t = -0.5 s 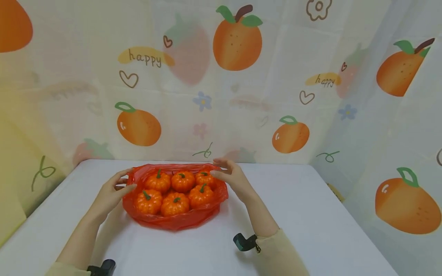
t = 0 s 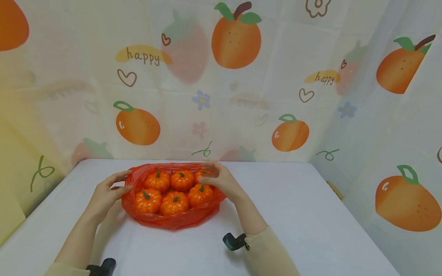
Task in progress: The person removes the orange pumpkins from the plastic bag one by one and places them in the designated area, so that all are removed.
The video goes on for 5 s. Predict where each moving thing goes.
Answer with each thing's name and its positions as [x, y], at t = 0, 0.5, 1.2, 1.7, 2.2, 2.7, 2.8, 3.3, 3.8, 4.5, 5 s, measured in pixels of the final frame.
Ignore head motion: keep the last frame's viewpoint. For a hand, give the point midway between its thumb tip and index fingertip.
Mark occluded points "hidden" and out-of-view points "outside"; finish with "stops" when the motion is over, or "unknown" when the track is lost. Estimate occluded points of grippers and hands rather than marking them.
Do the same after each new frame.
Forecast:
small orange pumpkin: [200, 195] [200, 195] [200, 195] [200, 195] [201, 196] [201, 194] [201, 192] [202, 183] [208, 176] [230, 161] [245, 161]
right hand: [195, 171] [194, 179] [193, 188] [193, 192] [195, 193] [195, 190] [195, 189] [196, 181] [201, 173] [224, 157] [240, 157]

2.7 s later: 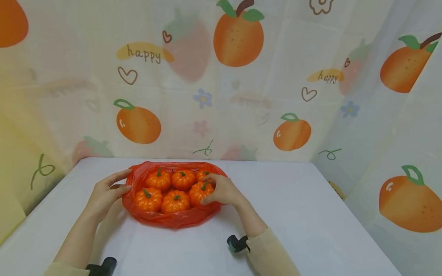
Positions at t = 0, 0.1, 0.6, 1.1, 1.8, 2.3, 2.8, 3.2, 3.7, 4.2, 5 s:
small orange pumpkin: [202, 194] [202, 192] [203, 182] [210, 176] [232, 160] [247, 161] [255, 167] [260, 174] [262, 177] stops
right hand: [196, 190] [196, 188] [197, 180] [202, 172] [226, 157] [241, 156] [249, 162] [254, 168] [257, 171] stops

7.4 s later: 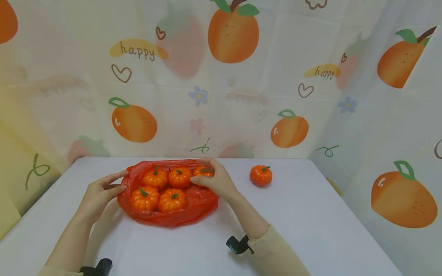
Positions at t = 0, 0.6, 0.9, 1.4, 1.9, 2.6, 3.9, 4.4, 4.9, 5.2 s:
small orange pumpkin: [173, 201] [173, 201] [173, 201] [173, 201] [172, 200] [173, 201] [174, 196] [176, 192] [179, 183] [182, 178]
right hand: [189, 168] [173, 181] [169, 186] [166, 192] [167, 195] [167, 198] [169, 192] [171, 187] [174, 180] [177, 175]

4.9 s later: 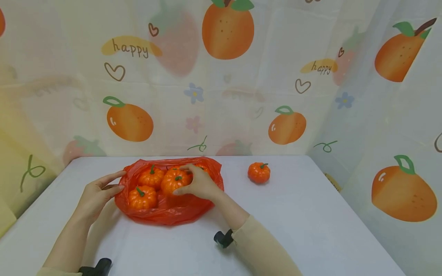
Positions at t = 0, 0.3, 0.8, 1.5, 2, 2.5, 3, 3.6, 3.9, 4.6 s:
small orange pumpkin: [175, 182] [179, 177] [187, 172] [201, 162] [211, 157] [221, 154] [237, 151] [247, 148] [254, 146] [268, 149]
right hand: [171, 179] [174, 174] [180, 169] [196, 160] [207, 153] [217, 151] [231, 147] [243, 144] [249, 144] [264, 146]

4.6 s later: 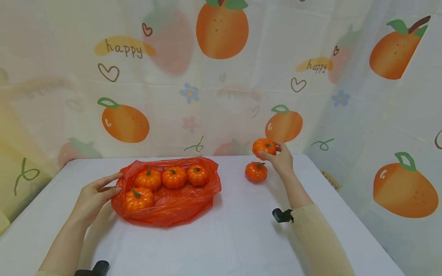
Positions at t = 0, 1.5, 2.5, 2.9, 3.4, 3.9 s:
small orange pumpkin: [264, 149] [281, 167] [280, 172] stops
right hand: [261, 146] [278, 164] stops

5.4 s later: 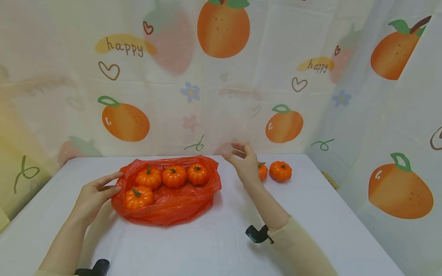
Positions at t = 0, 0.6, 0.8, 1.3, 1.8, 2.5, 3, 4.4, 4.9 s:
small orange pumpkin: [139, 199] [139, 199] [139, 199] [139, 199] [139, 199] [139, 199] [140, 198] [148, 188] [158, 178]
right hand: [221, 148] [185, 156] [175, 157] [152, 169] [140, 177] [134, 188] [134, 190] [143, 179] [152, 171]

